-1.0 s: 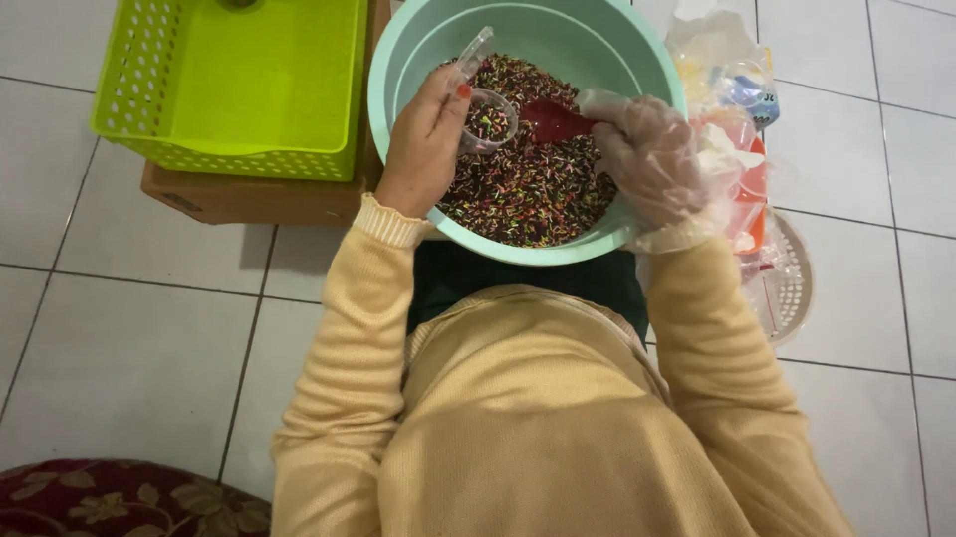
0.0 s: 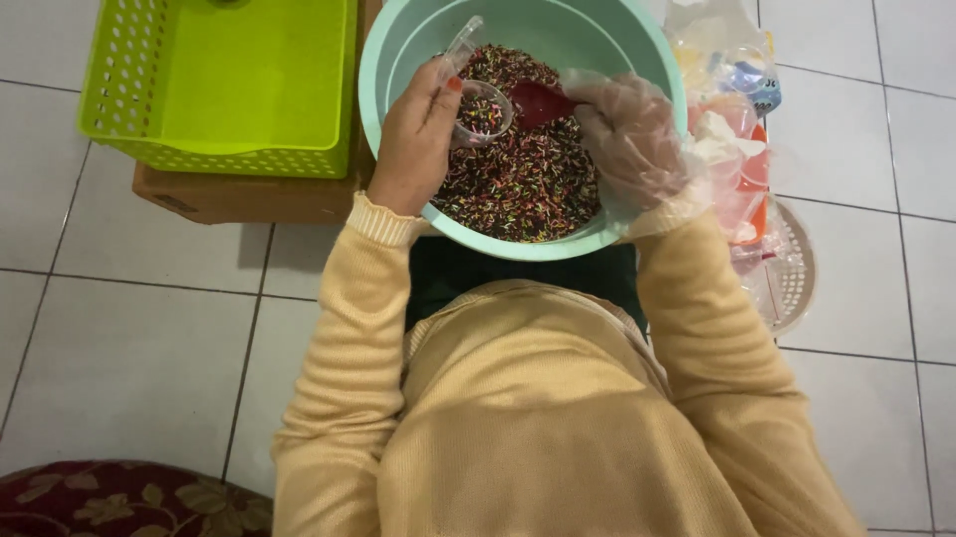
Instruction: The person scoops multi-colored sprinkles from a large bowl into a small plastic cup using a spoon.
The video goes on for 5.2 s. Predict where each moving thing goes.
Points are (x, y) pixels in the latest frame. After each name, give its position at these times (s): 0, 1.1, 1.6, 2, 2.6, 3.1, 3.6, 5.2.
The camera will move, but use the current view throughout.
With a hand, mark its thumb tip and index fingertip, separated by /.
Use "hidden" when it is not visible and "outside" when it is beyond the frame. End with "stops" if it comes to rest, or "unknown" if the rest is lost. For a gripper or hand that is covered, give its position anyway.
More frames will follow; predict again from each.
red plastic spoon: (544, 103) (547, 112) (527, 70) (536, 68) (543, 114) (532, 60) (552, 94) (542, 65)
right hand: (583, 95)/(564, 94) (595, 102)/(576, 102) (598, 89)/(579, 72) (606, 91)/(587, 73) (592, 105)/(576, 105) (611, 81)/(584, 52) (602, 82)/(572, 81) (613, 79)/(593, 61)

